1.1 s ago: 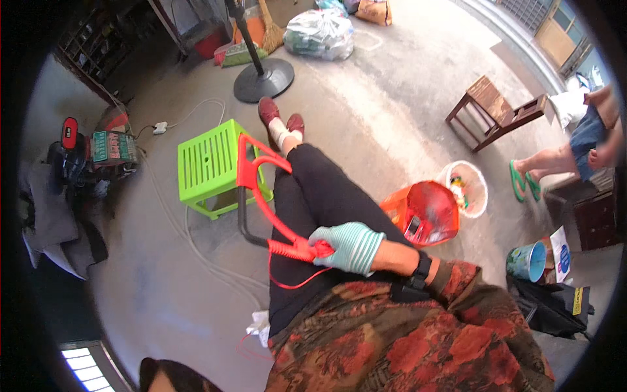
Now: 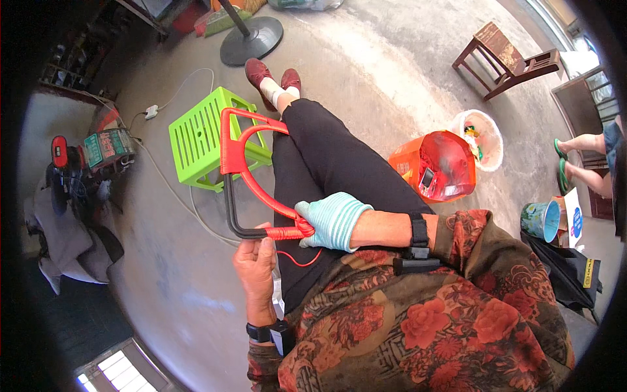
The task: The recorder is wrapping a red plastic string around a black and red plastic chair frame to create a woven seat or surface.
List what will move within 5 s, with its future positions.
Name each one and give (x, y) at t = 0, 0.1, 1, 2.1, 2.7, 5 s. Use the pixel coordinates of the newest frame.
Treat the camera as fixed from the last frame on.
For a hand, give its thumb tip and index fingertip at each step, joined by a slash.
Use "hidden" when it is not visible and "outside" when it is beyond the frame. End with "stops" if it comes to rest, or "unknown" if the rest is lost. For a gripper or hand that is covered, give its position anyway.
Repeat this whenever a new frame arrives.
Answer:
bundle of red plastic string: (305, 227) (304, 227) (368, 134) (236, 284) (233, 265) (349, 191)
left hand: (267, 237)/(266, 223) (275, 237)/(273, 224) (238, 257)/(241, 242) (238, 274)/(235, 266) (226, 263)/(231, 259) (257, 288)/(273, 278)
right hand: (308, 245)/(312, 217) (306, 243)/(309, 215) (373, 85)/(359, 92) (286, 229)/(278, 193) (321, 281)/(321, 273) (337, 208)/(337, 188)

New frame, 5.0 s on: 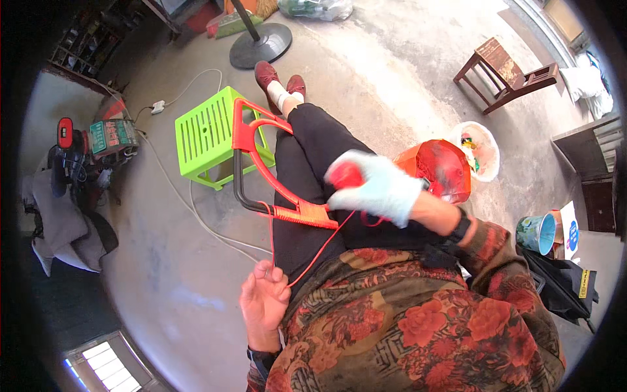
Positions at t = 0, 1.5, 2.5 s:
bundle of red plastic string: (347, 178) (223, 264) (272, 231)
left hand: (250, 272)/(267, 264) (187, 271)/(198, 265) (267, 217)/(258, 217)
right hand: (335, 192)/(335, 176) (273, 194)/(260, 141) (343, 239)/(337, 231)

